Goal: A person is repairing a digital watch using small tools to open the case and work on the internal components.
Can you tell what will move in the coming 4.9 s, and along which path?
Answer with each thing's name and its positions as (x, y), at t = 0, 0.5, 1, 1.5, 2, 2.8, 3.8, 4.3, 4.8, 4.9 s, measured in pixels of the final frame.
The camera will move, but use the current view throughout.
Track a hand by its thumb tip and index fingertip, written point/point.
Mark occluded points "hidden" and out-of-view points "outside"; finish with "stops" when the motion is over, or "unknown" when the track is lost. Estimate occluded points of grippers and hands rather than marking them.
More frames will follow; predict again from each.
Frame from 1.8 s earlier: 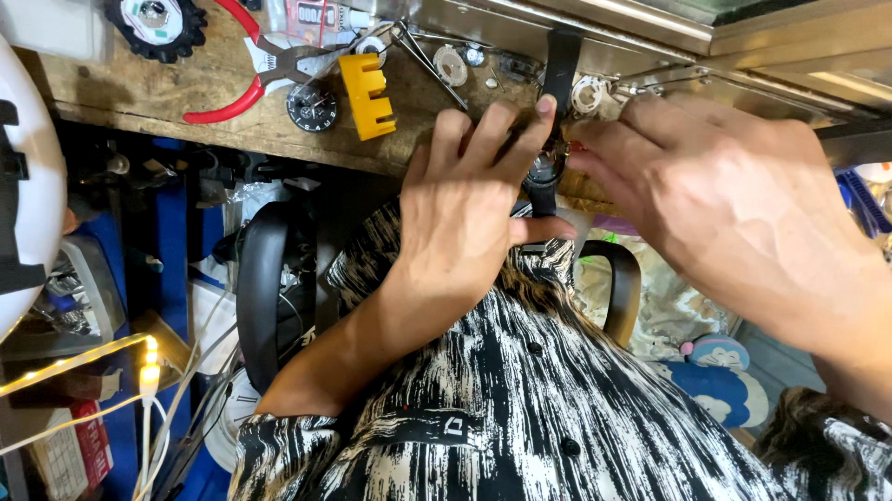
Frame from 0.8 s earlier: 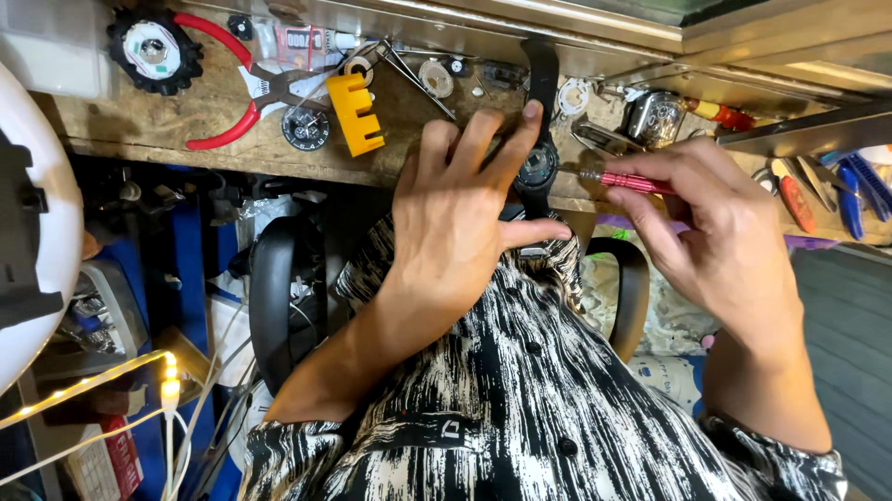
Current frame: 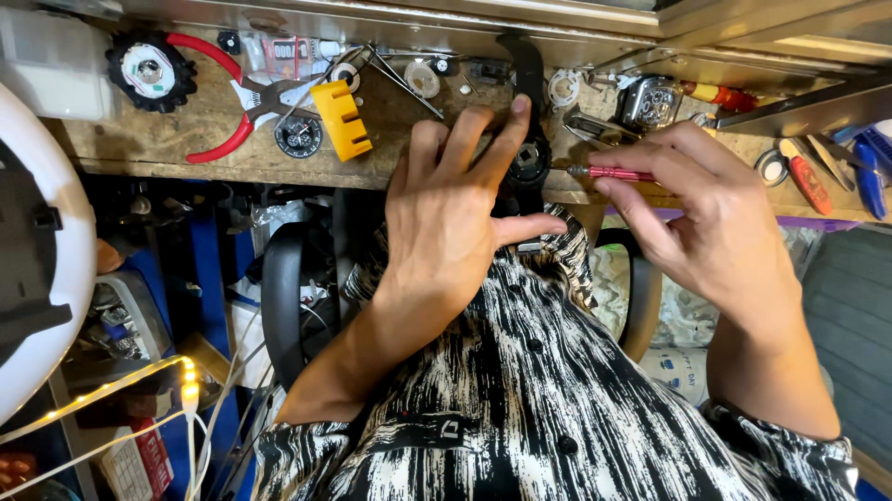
red precision screwdriver: (617, 173) (618, 175) (615, 180) (599, 178) (607, 179) (596, 193) (650, 172) (642, 167) stops
right hand: (600, 187)/(596, 162) (600, 189)/(597, 161) (598, 190)/(593, 165) (600, 192)/(598, 161) (592, 194)/(592, 164) (587, 202)/(593, 175) (637, 157)/(655, 161) (627, 154)/(643, 158) stops

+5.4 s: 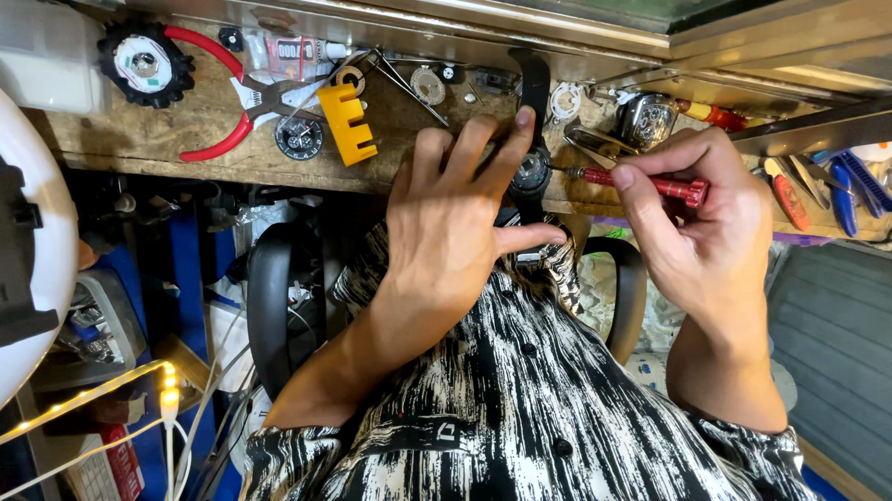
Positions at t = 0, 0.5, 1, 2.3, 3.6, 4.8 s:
red precision screwdriver: (641, 182) (640, 181) (641, 182) (617, 172) (621, 139) (603, 135)
right hand: (626, 168)/(639, 173) (620, 170)/(635, 170) (620, 172)/(631, 169) (577, 180)/(579, 164) (610, 146)/(615, 120) (604, 141)/(601, 103)

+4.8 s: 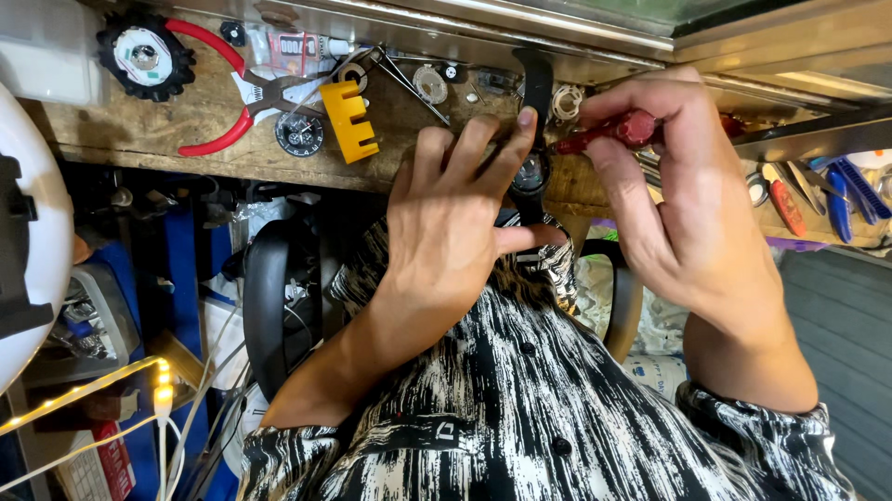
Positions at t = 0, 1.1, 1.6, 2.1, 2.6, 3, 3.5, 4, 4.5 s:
red precision screwdriver: (608, 134) (602, 141) (660, 160) (632, 185) (629, 186) (627, 184) (623, 185) (625, 187) (629, 189)
right hand: (608, 140)/(606, 102) (611, 132)/(614, 81) (699, 153)/(700, 122) (674, 185)/(671, 160) (673, 189)/(665, 162) (662, 188)/(648, 164) (658, 189)/(648, 169) (661, 192)/(652, 171) (671, 190)/(661, 169)

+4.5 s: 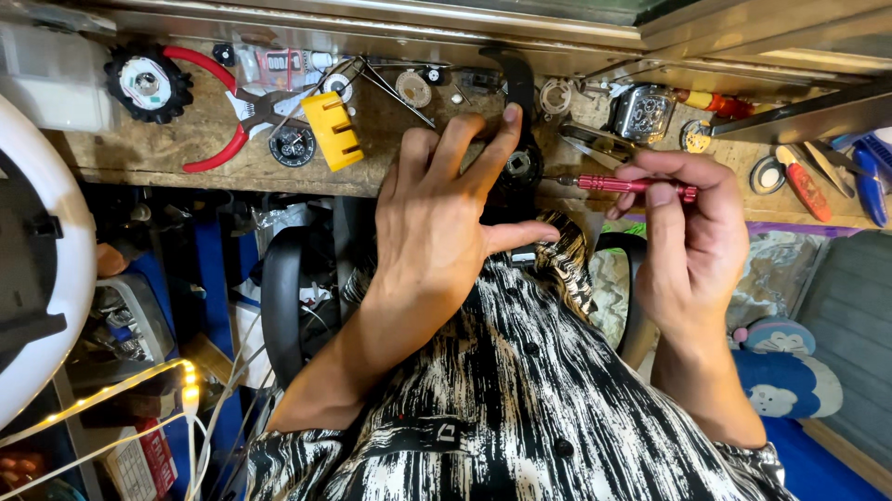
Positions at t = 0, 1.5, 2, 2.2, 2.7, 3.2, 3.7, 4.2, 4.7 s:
red precision screwdriver: (620, 185) (577, 195) (600, 199) (601, 198) (594, 198) (583, 195) (587, 184) (601, 182) (627, 174)
metal watch case back: (519, 166) (519, 166) (521, 160) (522, 160) (522, 161) (523, 161) (523, 164) (531, 163) (585, 107)
right hand: (664, 184)/(653, 163) (583, 207)/(575, 175) (566, 214)/(539, 164) (582, 202)/(547, 161) (578, 204)/(540, 168) (586, 187)/(539, 170) (556, 218)/(539, 172) (566, 204)/(547, 175) (646, 145)/(609, 111)

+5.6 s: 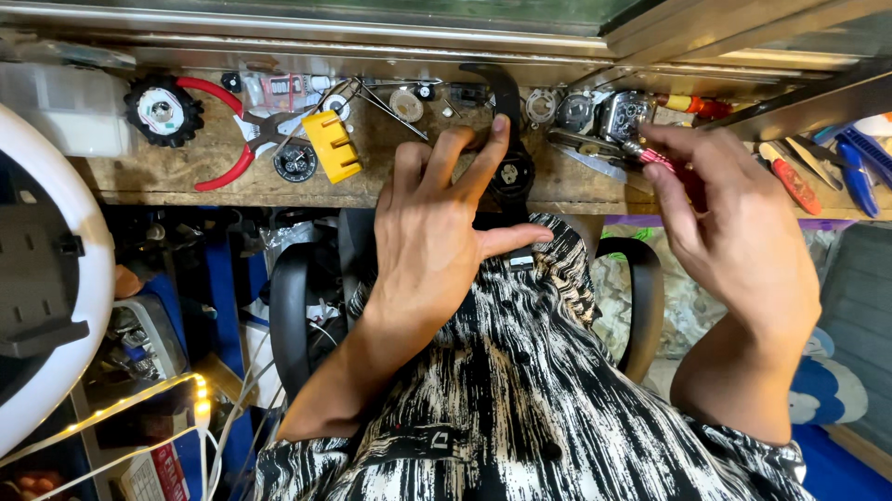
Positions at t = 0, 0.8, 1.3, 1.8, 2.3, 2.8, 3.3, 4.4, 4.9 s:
black digital wristwatch: (510, 174) (509, 174) (505, 177) (522, 181) (522, 201) (510, 236) (520, 260) (525, 275) (519, 284)
red precision screwdriver: (655, 159) (604, 176) (557, 180) (568, 182) (572, 214) (562, 246) (572, 253) (585, 267) (599, 262)
left hand: (548, 240)/(503, 128) (547, 232)/(503, 133) (537, 226)/(494, 146) (496, 189)/(487, 135) (524, 206)/(525, 182) (487, 234)/(509, 211) (528, 270)/(528, 238) (516, 277)/(526, 241) (512, 285)/(516, 245)
right hand: (652, 173)/(645, 127) (605, 190)/(606, 154) (527, 182)/(540, 163) (545, 178)/(555, 168) (546, 200)/(553, 193) (534, 239)/(544, 220) (555, 259)/(547, 235) (561, 269)/(570, 261) (602, 278)/(621, 249)

